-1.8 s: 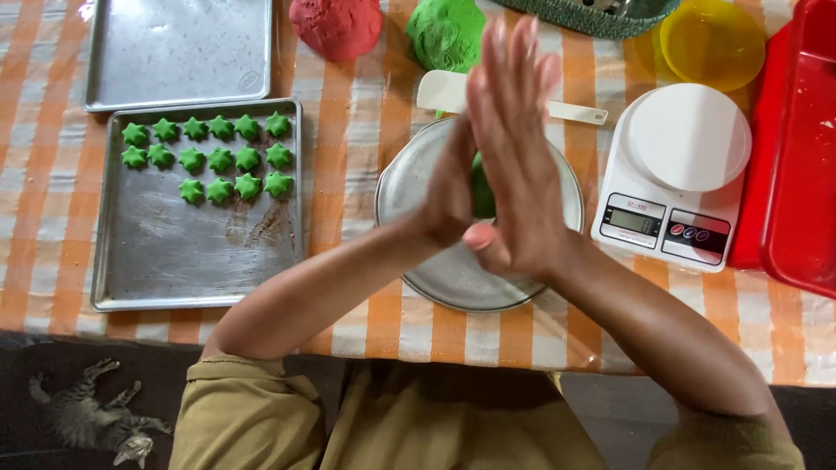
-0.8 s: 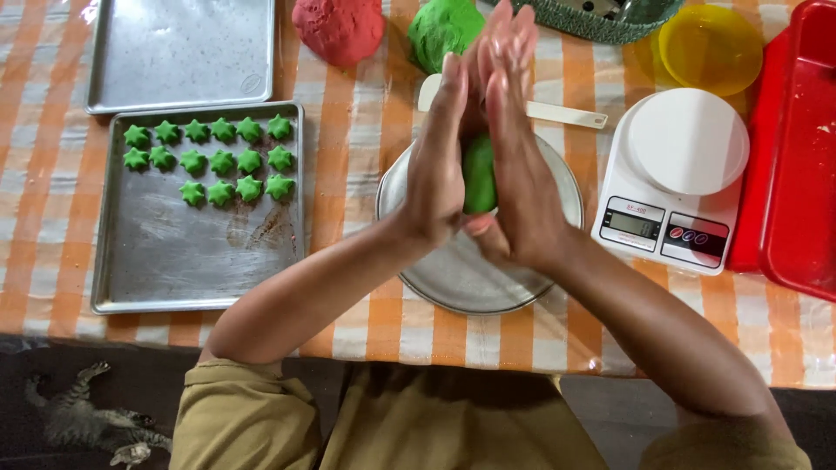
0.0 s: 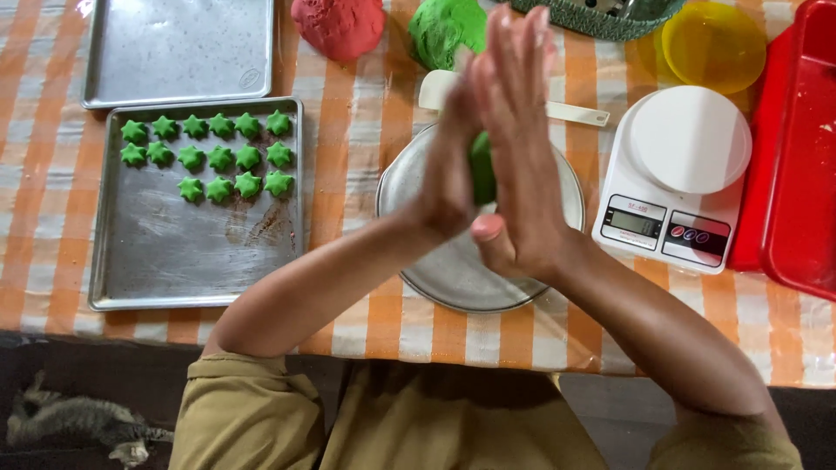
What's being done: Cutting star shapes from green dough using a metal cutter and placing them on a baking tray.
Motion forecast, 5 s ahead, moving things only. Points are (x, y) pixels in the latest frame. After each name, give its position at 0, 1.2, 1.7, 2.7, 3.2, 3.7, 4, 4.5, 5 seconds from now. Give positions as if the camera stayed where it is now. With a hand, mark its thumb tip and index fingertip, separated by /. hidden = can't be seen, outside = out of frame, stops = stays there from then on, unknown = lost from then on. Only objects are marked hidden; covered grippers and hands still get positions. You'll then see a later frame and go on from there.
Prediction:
small green dough ball: (482, 167) (465, 112) (460, 115) (462, 109) (503, 155) (529, 140) (545, 130) (575, 114) (502, 146)
left hand: (478, 145)/(492, 60) (413, 8)/(514, 28) (413, 7)/(515, 30) (481, 27)/(482, 102) (549, 150)/(555, 101) (516, 134)/(525, 48) (454, 66)/outside (496, 80)/(511, 40) (514, 57)/(547, 154)
right hand: (489, 232)/(493, 70) (482, 122)/(477, 55) (466, 140)/(469, 115) (549, 67)/(560, 69) (513, 179)/(502, 65) (555, 77)/(523, 5) (493, 150)/(465, 72) (650, 41)/(559, 90) (601, 62)/(581, 14)

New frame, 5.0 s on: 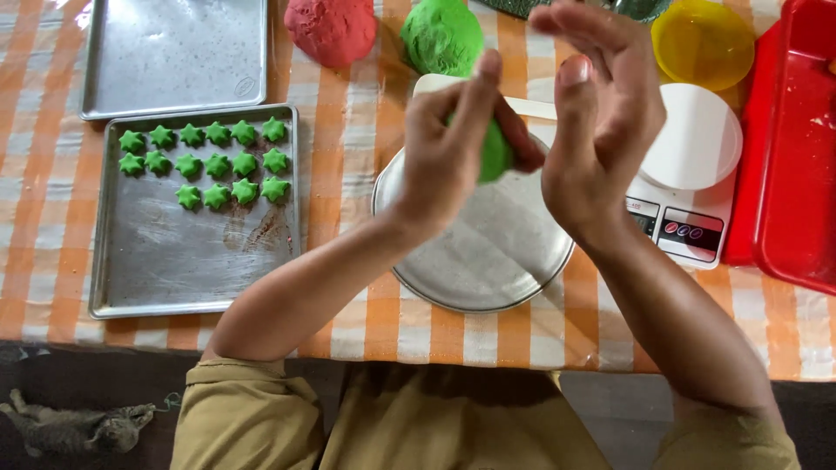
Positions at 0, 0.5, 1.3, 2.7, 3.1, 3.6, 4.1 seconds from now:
small green dough ball: (489, 146) (479, 167) (488, 170) (499, 146) (480, 143) (471, 138) (485, 106)
left hand: (496, 59)/(534, 152) (459, 106)/(451, 5) (481, 82)/(516, 23) (487, 101)/(498, 30) (461, 88)/(475, 23) (452, 84)/(478, 34) (479, 67)/(522, 55)
right hand: (579, 61)/(561, 14) (512, 171)/(495, 62) (492, 224)/(480, 70) (533, 133)/(502, 8) (497, 159)/(487, 41) (472, 160)/(465, 52) (501, 126)/outside

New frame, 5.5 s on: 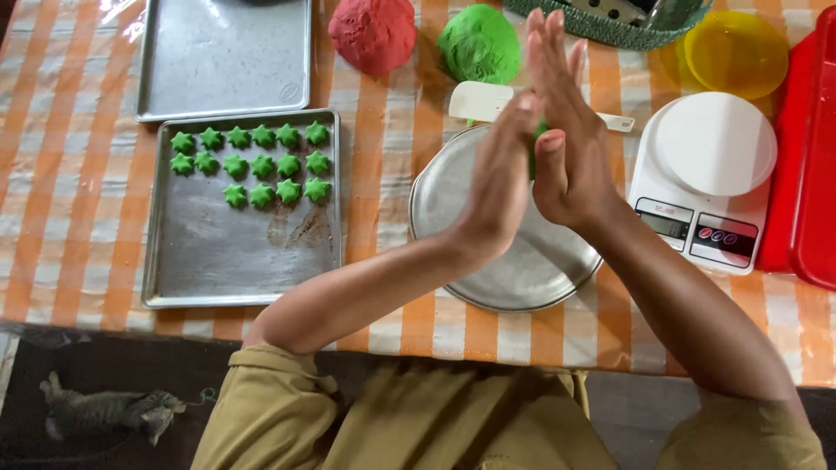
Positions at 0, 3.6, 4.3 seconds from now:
small green dough ball: (537, 138) (513, 207) (509, 204)
left hand: (533, 104)/(554, 121) (522, 219)/(522, 218) (519, 232)/(511, 175)
right hand: (554, 140)/(538, 39) (828, 129)/(807, 131) (553, 134)/(560, 114)

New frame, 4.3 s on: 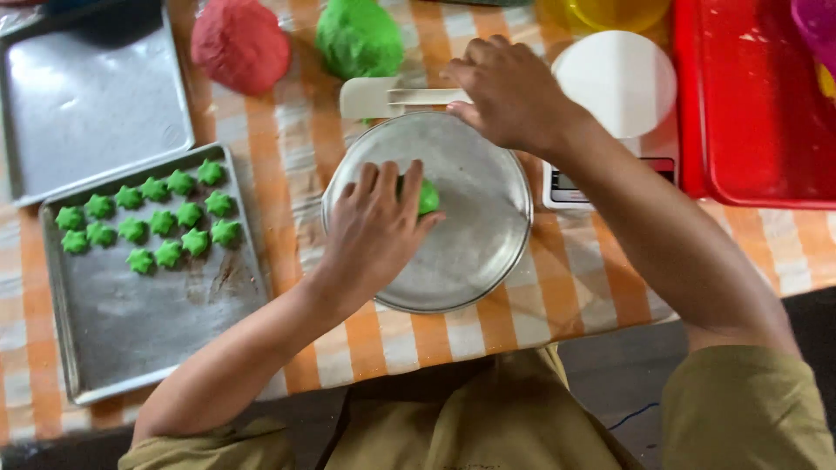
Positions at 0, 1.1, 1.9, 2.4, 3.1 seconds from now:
metal rolling pin: hidden (692, 15) (407, 180) (404, 189) (411, 205)
left hand: (443, 221)/(414, 165) (415, 191)/(379, 145) (371, 201)/(336, 181) (366, 205)/(343, 195) (376, 224)/(361, 215)
right hand: (455, 107)/(457, 84) (668, 116)/(636, 54) (456, 191)/(436, 151) (459, 198)/(426, 165) (458, 211)/(445, 184)

